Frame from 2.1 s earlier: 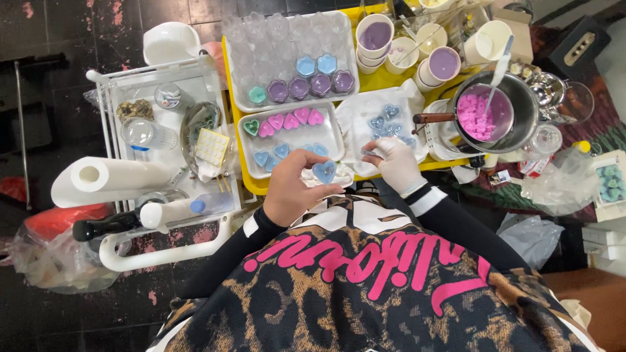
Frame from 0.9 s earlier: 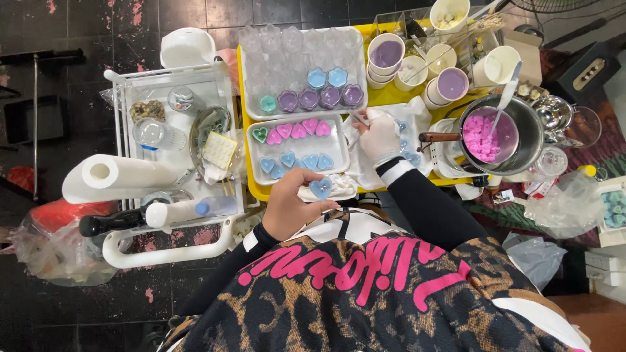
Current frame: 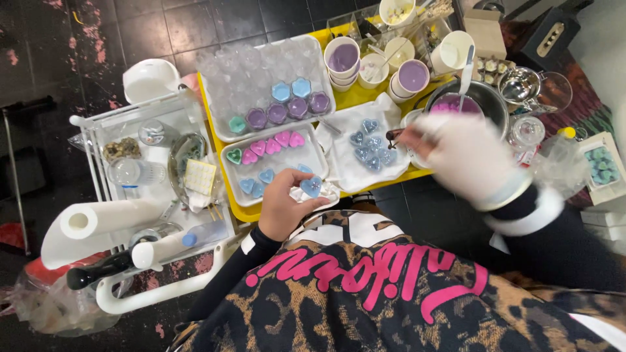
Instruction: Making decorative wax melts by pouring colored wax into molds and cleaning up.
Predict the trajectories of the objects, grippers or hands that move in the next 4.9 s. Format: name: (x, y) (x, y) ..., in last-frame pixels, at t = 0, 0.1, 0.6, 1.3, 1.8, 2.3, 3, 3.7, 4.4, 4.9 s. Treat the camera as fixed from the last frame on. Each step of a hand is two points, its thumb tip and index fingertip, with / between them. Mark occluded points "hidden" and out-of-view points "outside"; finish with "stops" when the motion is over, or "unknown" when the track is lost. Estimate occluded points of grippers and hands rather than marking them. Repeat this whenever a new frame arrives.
blue heart-shaped wax mold: (311, 186) (309, 186) (327, 181) (355, 168) (356, 169) (352, 172) stops
left hand: (326, 199)/(310, 177) (323, 200)/(307, 177) (339, 195)/(325, 174) (362, 184)/(355, 166) (362, 183)/(354, 165) (361, 188)/(347, 161) (328, 211)/(321, 194) (308, 208)/(299, 193) (304, 209)/(300, 208) (309, 208)/(303, 209)
right hand: (399, 142)/(408, 137) (416, 94)/(426, 90) (415, 39)/(418, 40) (404, 46)/(406, 46) (402, 46)/(402, 45) (401, 48)/(402, 47) (405, 31)/(408, 30) (437, 46)/(441, 48) (368, 194)/(370, 193) (359, 204)/(353, 202)

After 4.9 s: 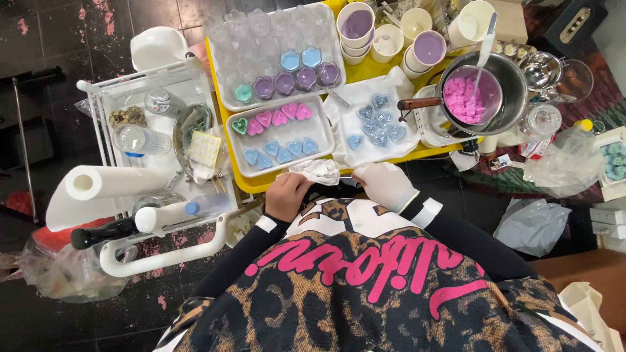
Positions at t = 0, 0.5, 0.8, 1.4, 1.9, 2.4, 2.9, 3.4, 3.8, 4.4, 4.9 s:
blue heart-shaped wax mold: (354, 142) (354, 142) (354, 142) (354, 142) (354, 142) (354, 142) (354, 142) (354, 142) (354, 142) (344, 146) (316, 155)
long thin metal rod: (342, 177) (345, 173) (348, 171) (361, 170) (363, 161) (339, 160) (357, 158) (364, 151) (370, 154) (380, 156) (371, 141)
crumpled white tissue: (318, 172) (326, 173) (327, 173) (319, 175) (330, 178) (323, 173) stops
left hand: (310, 183)/(303, 183) (320, 182)/(322, 172) (320, 180)/(321, 172) (315, 180)/(319, 172) (321, 181)/(318, 169) (342, 166)/(346, 163) (338, 163)/(340, 153) (320, 165)/(322, 157) (349, 166)/(344, 143) (350, 159)/(338, 139) (329, 167)/(312, 145)
right hand: (361, 181)/(355, 178) (357, 176)/(354, 174) (366, 177)/(362, 173) (389, 173)/(389, 172) (376, 169)/(372, 176) (351, 174)/(345, 177) (367, 182)/(367, 175) (373, 163)/(372, 159) (379, 166)/(377, 160) (392, 173)/(380, 160) (384, 165)/(371, 156)

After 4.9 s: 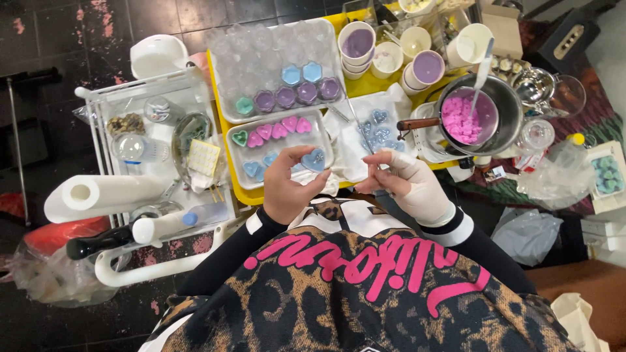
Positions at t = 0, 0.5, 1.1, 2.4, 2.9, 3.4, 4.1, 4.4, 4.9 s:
blue heart-shaped wax mold: (314, 159) (314, 158) (364, 150) (400, 136) (394, 138) (390, 134) stops
long thin metal rod: (368, 147) (392, 141) (439, 112) (430, 137) (438, 129) (429, 143) (460, 144) (438, 142) (444, 123)
left hand: (326, 172)/(310, 150) (327, 172)/(309, 149) (368, 169)/(349, 144) (400, 153)/(346, 101) (399, 152)/(333, 106) (398, 149)/(327, 108) (398, 149)/(329, 114) (399, 149)/(337, 110) (384, 150)/(361, 129)
right hand: (380, 171)/(368, 162) (404, 184)/(377, 170) (467, 126)/(448, 121) (484, 139)/(457, 152) (489, 140)/(460, 151) (477, 152)/(449, 161) (468, 154)/(441, 163) (480, 145)/(451, 154) (491, 133)/(466, 141)

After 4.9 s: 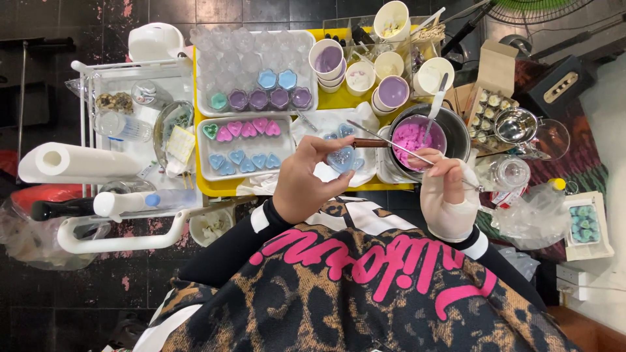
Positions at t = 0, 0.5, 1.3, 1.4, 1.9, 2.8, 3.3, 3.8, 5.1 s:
blue heart-shaped wax mold: (342, 157) (342, 153) (343, 156) (344, 157) (343, 158) (343, 158) (348, 163) (349, 184) (349, 168)
long thin metal rod: (413, 154) (420, 176) (419, 169) (410, 177) (421, 174) (420, 172) (426, 156) (425, 152) (401, 178)
left hand: (351, 172)/(330, 148) (344, 167)/(330, 143) (348, 170)/(322, 156) (349, 170)/(323, 157) (351, 172)/(321, 159) (350, 173)/(320, 160) (349, 175)/(334, 149) (343, 204)/(353, 170) (332, 162)/(335, 129)
right hand: (454, 172)/(430, 175) (451, 178)/(426, 183) (445, 187)/(421, 187) (441, 191)/(419, 192) (440, 191)/(415, 192) (451, 192)/(426, 188) (462, 183)/(437, 176) (471, 176)/(448, 176) (433, 190)/(410, 195)

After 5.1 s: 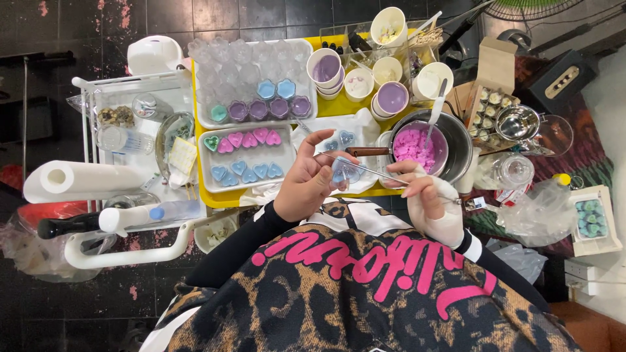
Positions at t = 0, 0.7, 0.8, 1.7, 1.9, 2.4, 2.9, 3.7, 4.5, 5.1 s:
blue heart-shaped wax mold: (345, 171) (347, 173) (348, 176) (349, 181) (350, 181) (349, 178) (348, 177) (351, 156) stops
long thin metal rod: (397, 180) (409, 172) (394, 179) (408, 183) (402, 185) (413, 175) (410, 184) (426, 146) (420, 174) (403, 171)
left hand: (328, 166)/(330, 133) (331, 167)/(341, 136) (336, 169)/(343, 138) (338, 173)/(348, 144) (339, 172)/(347, 146) (335, 171)/(345, 147) (334, 169)/(344, 146) (349, 171)/(343, 146) (346, 175)/(337, 132) (347, 173)/(350, 137)
right hand: (430, 191)/(408, 197) (436, 191)/(413, 193) (436, 193)/(412, 195) (423, 196)/(400, 200) (419, 200)/(397, 202) (441, 189)/(416, 191) (441, 185)/(415, 189) (472, 170)/(447, 172) (446, 188)/(423, 191) (433, 190)/(410, 191)

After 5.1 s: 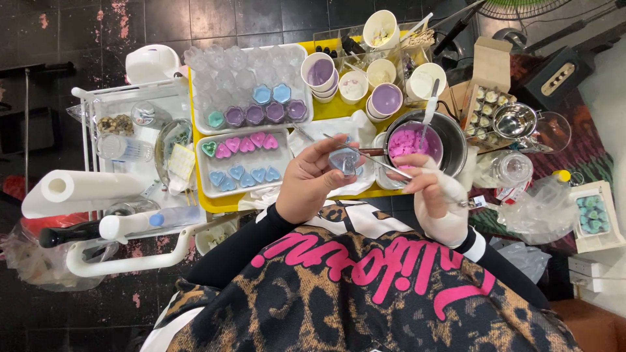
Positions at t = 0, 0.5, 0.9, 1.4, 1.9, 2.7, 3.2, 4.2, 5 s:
blue heart-shaped wax mold: (344, 160) (349, 156) (346, 148) (341, 146) (339, 145) (340, 153) (341, 166) (334, 172) (350, 165)
long thin metal rod: (396, 170) (417, 148) (407, 153) (405, 172) (396, 155) (401, 147) (405, 173) (400, 185) (408, 158)
left hand: (341, 174)/(343, 138) (330, 157)/(346, 140) (330, 149)/(346, 128) (326, 149)/(341, 130) (325, 150)/(336, 129) (331, 156)/(325, 125) (332, 165)/(325, 126) (334, 171)/(325, 127) (336, 163)/(347, 138)
right hand: (426, 189)/(404, 191) (459, 172)/(436, 170) (446, 172)/(424, 171) (417, 182)/(397, 184) (424, 178)/(403, 178) (439, 164)/(418, 164) (427, 172)/(406, 175) (409, 189)/(388, 193) (443, 179)/(420, 178)

